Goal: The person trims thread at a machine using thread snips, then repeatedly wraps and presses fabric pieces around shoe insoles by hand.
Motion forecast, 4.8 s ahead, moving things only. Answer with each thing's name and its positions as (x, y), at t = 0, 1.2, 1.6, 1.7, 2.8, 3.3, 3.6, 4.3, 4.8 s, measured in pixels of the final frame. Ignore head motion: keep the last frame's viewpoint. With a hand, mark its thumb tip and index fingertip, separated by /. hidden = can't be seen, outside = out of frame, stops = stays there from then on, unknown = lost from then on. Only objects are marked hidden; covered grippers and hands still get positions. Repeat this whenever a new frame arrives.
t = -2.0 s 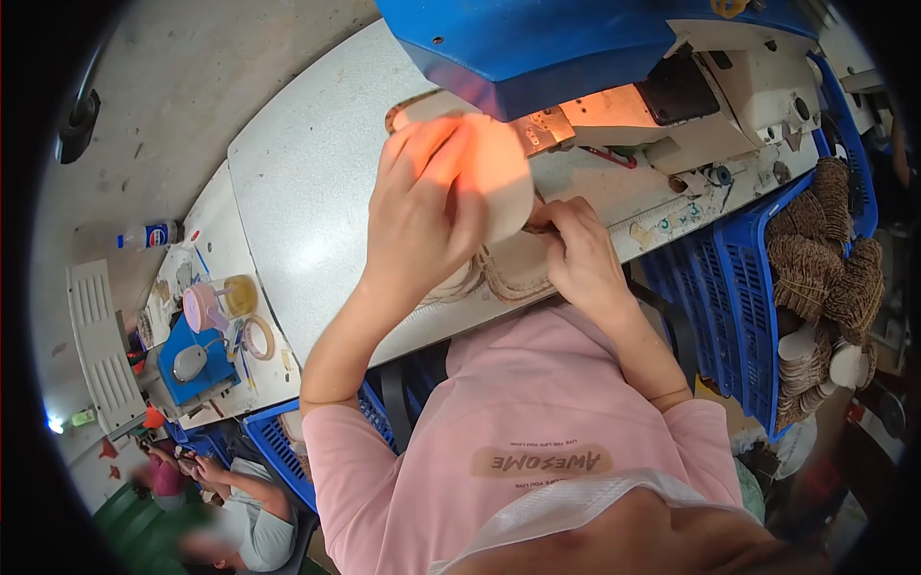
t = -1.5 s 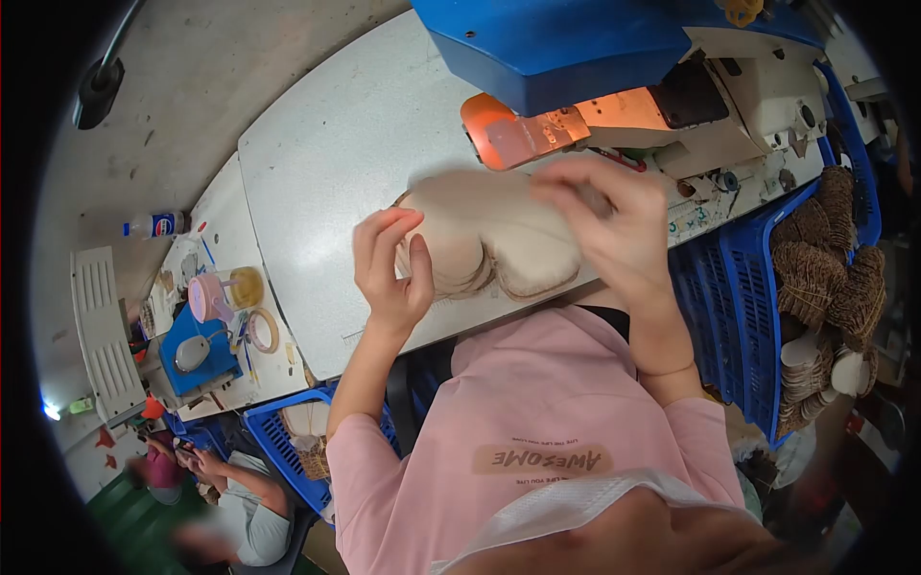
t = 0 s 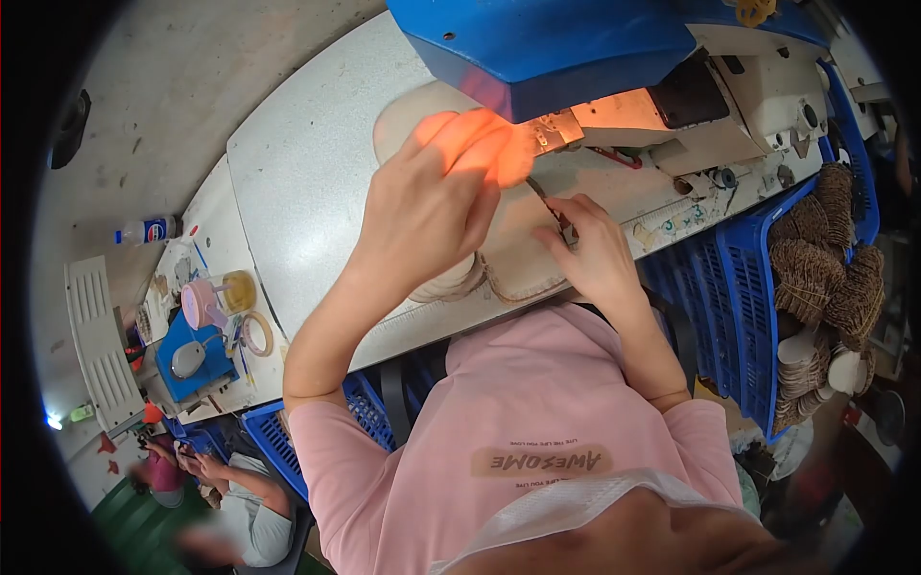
beige insole piece with brown trim: (439, 132) (448, 196) (422, 252) (422, 252) (422, 252) (422, 252) (422, 252) hidden hidden
beige insole piece with brown trim: (518, 241) (521, 270) (470, 191) (464, 177) (445, 112) (440, 135) (463, 131) (466, 186) (422, 243)
left hand: (478, 167)/(502, 134) (426, 206)/(433, 162) (439, 244)/(451, 222) (465, 230)/(482, 204) (484, 142)/(490, 128) (479, 172)/(499, 141) (490, 166)/(493, 133) (451, 200)/(458, 149) (415, 260)/(426, 232)
right hand: (547, 230)/(553, 205) (557, 252)/(554, 242) (513, 158)/(547, 157) (512, 155)/(547, 154) (558, 180)/(555, 171) (543, 241)/(549, 207) stops

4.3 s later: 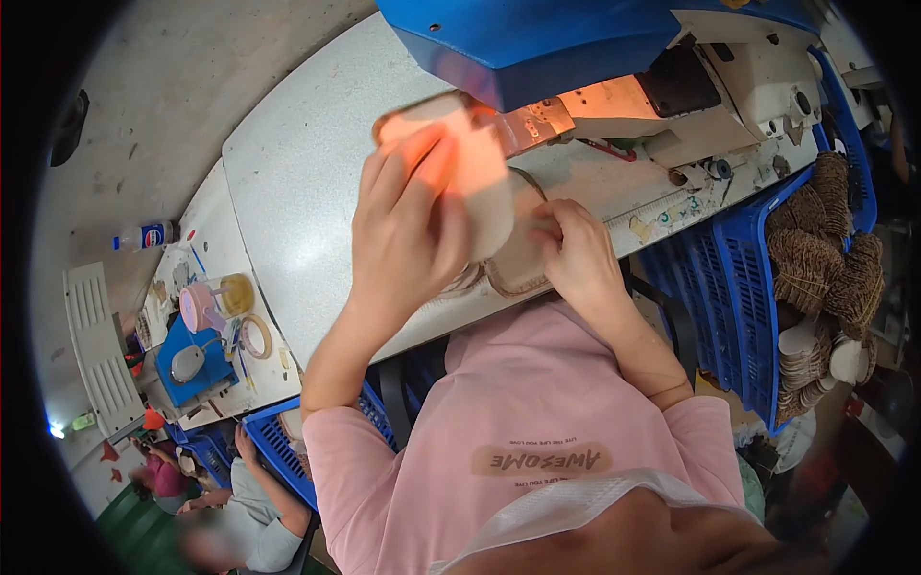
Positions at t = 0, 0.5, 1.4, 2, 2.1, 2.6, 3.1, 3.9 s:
beige insole piece with brown trim: (458, 178) (417, 238) (416, 248) stops
beige insole piece with brown trim: (521, 241) (521, 241) (501, 257) (540, 249) (536, 248) (459, 159) (453, 120) (439, 109)
left hand: (443, 194)/(449, 143) (409, 256)/(420, 228) (552, 544)/(526, 546) outside outside (491, 202)/(511, 157) (479, 158)/(493, 123) (472, 142)/(485, 122)
right hand: (538, 238)/(543, 208) (537, 239)/(541, 204) (543, 241)/(535, 228) (561, 248)/(564, 224) (563, 248)/(567, 225) (528, 162)/(547, 150) (533, 126)/(534, 123) (563, 198)/(558, 185)

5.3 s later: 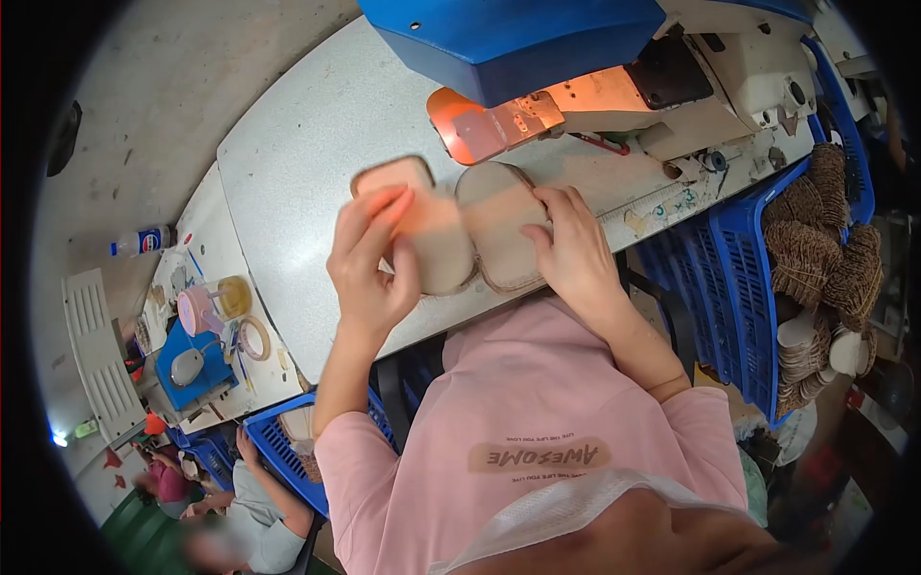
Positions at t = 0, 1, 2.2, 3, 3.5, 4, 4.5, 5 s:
beige insole piece with brown trim: (420, 227) (438, 269) (438, 269) (438, 269) (438, 269) (438, 269) hidden hidden
beige insole piece with brown trim: (504, 227) (495, 236) (441, 112) (412, 126) (436, 132) (467, 146) (414, 238) (420, 257)
beige insole piece with brown trim: hidden hidden (505, 234) (505, 234) (505, 234) (505, 234) (505, 285) (450, 146)
left hand: (395, 237)/(414, 195) (477, 211)/(481, 188) (463, 135)/(468, 112) (471, 157)/(485, 131) (478, 153)/(474, 119) (468, 154)/(477, 104) (399, 253)/(405, 226) (480, 192)/(497, 155)
right hand: (532, 231)/(540, 197) (529, 230)/(531, 194) (511, 112)/(515, 107) (531, 232)/(535, 196) (532, 231)/(535, 200) (533, 231)/(533, 213) (548, 257)/(541, 244) (532, 154)/(545, 151)

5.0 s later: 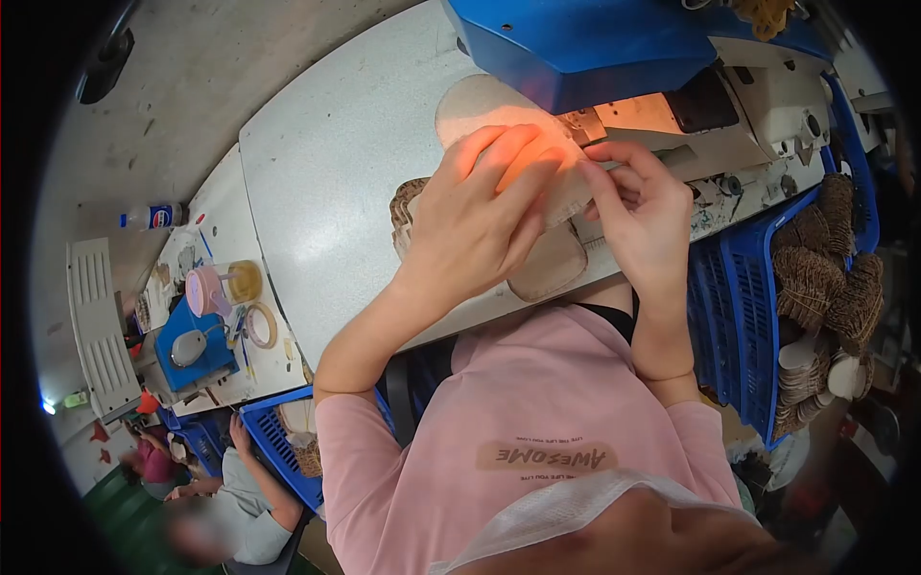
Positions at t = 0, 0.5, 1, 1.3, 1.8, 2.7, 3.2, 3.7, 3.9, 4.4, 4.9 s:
beige insole piece with brown trim: (507, 147) (499, 112) (489, 104) (488, 128) (519, 128) (458, 229) (435, 219) stops
beige insole piece with brown trim: (547, 262) (547, 262) (547, 262) (547, 262) (547, 262) (547, 262) (528, 242) (505, 145) (503, 130) (506, 106) (490, 118)
left hand: (525, 195)/(546, 161) (520, 151)/(529, 117) (514, 137)/(521, 121) (515, 160)/(537, 132) (522, 164)/(527, 127) (439, 252)/(451, 221) (491, 234)/(490, 187) (523, 184)/(544, 146) (527, 175)/(551, 144) (517, 140)/(526, 123) (523, 163)/(533, 137)
right hand: (577, 163)/(588, 162) (564, 126)/(567, 123) (581, 204)/(580, 198) (566, 238)/(571, 212) (561, 244)/(568, 211) (555, 241)/(567, 215) (554, 245)/(564, 238) (561, 160)/(570, 156) (569, 155)/(576, 151) (569, 139)/(572, 135) (556, 245)/(562, 204)

